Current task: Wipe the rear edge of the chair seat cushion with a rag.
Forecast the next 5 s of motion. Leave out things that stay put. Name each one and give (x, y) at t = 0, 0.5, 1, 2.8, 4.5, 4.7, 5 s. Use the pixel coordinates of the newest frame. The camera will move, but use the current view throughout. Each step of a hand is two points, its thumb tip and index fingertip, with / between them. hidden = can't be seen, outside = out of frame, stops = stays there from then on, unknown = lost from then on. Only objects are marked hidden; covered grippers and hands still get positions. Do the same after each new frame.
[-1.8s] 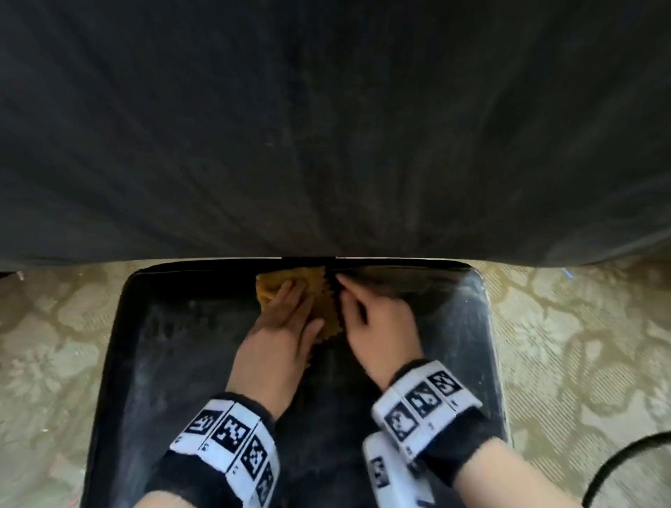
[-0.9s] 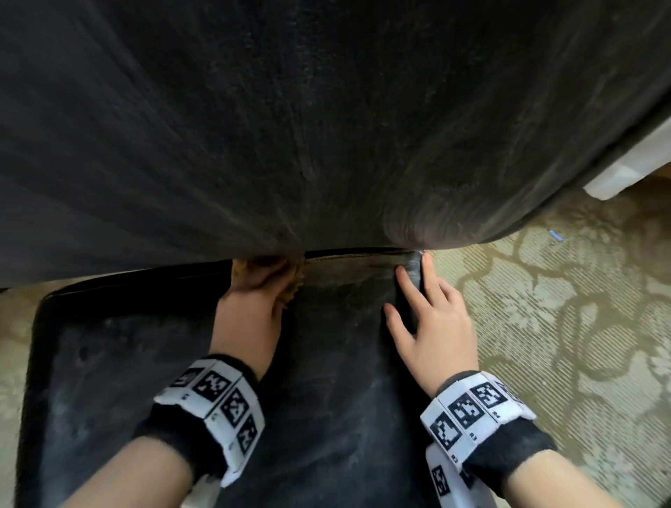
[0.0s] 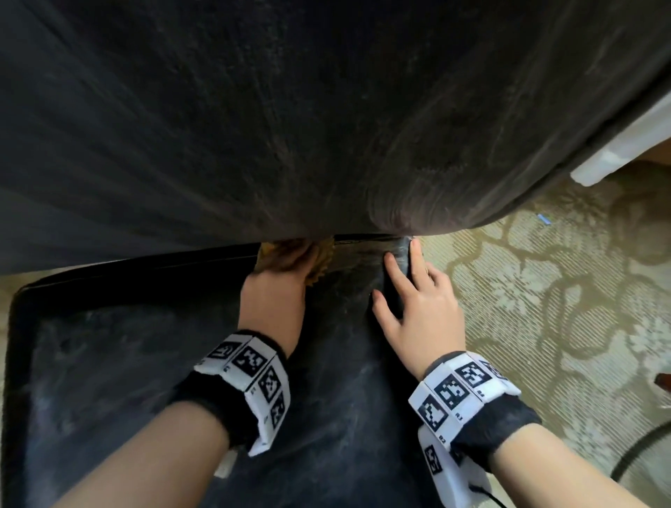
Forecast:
yellow-brown rag: (300, 258) (324, 260) (348, 253) (261, 259) (162, 263) (218, 260) (198, 257)
left hand: (298, 284)/(318, 261) (328, 294)/(346, 280) (352, 289)/(366, 276) (258, 290)/(276, 270) (127, 367)/(71, 277) (127, 370)/(74, 272) (163, 356)/(121, 262)
right hand: (375, 289)/(384, 263) (375, 293)/(383, 266) (381, 296)/(383, 273) (328, 277)/(318, 275) (181, 251)/(139, 248) (227, 250)/(193, 241) (204, 246)/(170, 247)

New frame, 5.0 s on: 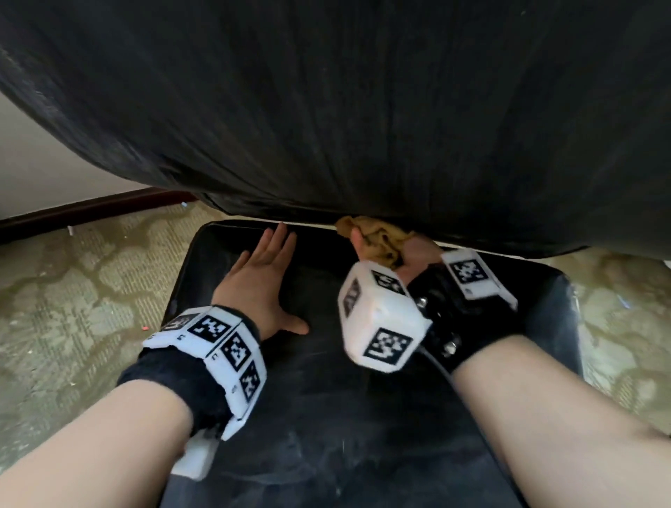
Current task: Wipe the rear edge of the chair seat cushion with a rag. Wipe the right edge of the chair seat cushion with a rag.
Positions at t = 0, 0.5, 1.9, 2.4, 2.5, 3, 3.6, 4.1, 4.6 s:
yellow-brown rag: (376, 238) (466, 262) (583, 319) (585, 296) (572, 295) (569, 310) (581, 391) (579, 409) (590, 437)
left hand: (310, 322)/(296, 226) (309, 328)/(295, 227) (578, 402)/(572, 291) (570, 405)/(559, 291) (570, 405)/(559, 292) (568, 407)/(558, 293) (578, 452)/(556, 317) (575, 457)/(555, 322) outside/(580, 376)
right hand: (378, 231)/(364, 221) (454, 231)/(434, 229) (598, 322)/(580, 290) (604, 308)/(584, 275) (576, 329)/(557, 297) (573, 358)/(557, 323) (591, 444)/(571, 400) (611, 471)/(571, 444) (612, 507)/(579, 485)

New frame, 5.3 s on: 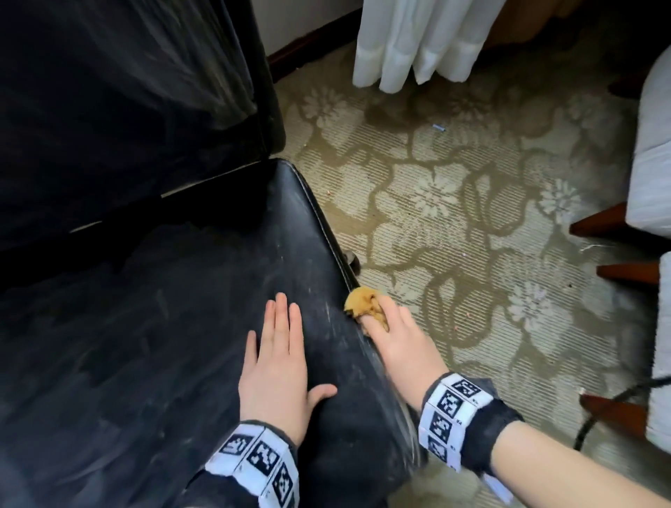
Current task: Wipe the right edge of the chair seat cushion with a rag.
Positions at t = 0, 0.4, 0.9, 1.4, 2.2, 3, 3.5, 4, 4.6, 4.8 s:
yellow-brown rag: (365, 305) (348, 322) (359, 341) (384, 357) (400, 400) (467, 433) (301, 181) (332, 238) (379, 333) (411, 397)
left hand: (343, 381)/(289, 299) (337, 376)/(289, 296) (371, 437)/(331, 336) (369, 429)/(330, 330) (371, 429)/(331, 330) (364, 410)/(330, 321) (328, 359)/(277, 267) (329, 356)/(274, 269) (330, 359)/(278, 266) (329, 362)/(279, 267)
right hand: (386, 345)/(369, 324) (369, 359)/(353, 355) (389, 370)/(364, 356) (409, 399)/(381, 369) (425, 439)/(406, 433) (467, 463)/(445, 447) (307, 183)/(298, 170) (340, 248)/(331, 247) (398, 355)/(382, 349) (425, 442)/(407, 407)

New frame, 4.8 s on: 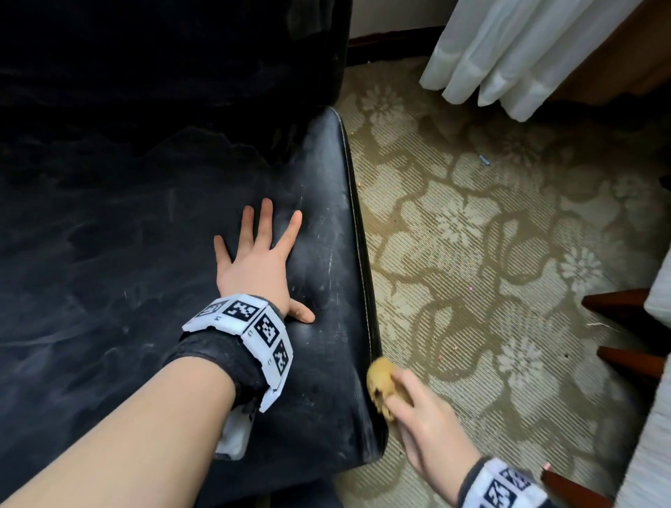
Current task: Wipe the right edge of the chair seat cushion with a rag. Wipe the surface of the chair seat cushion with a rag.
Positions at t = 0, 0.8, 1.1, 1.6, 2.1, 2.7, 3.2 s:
yellow-brown rag: (385, 386) (408, 502) (370, 408) (292, 382) (64, 208) (101, 247) (121, 280)
left hand: (316, 319)/(299, 208) (314, 371)/(286, 269) (312, 372)/(286, 272) (158, 364)/(105, 285) (25, 331)/outside (87, 247)/(41, 179) (93, 306)/(123, 243)
right hand: (385, 436)/(378, 395) outside/(379, 484) (369, 464)/(354, 434) (299, 406)/(290, 373) (52, 244)/(56, 197) (86, 231)/(137, 206) (131, 249)/(151, 216)

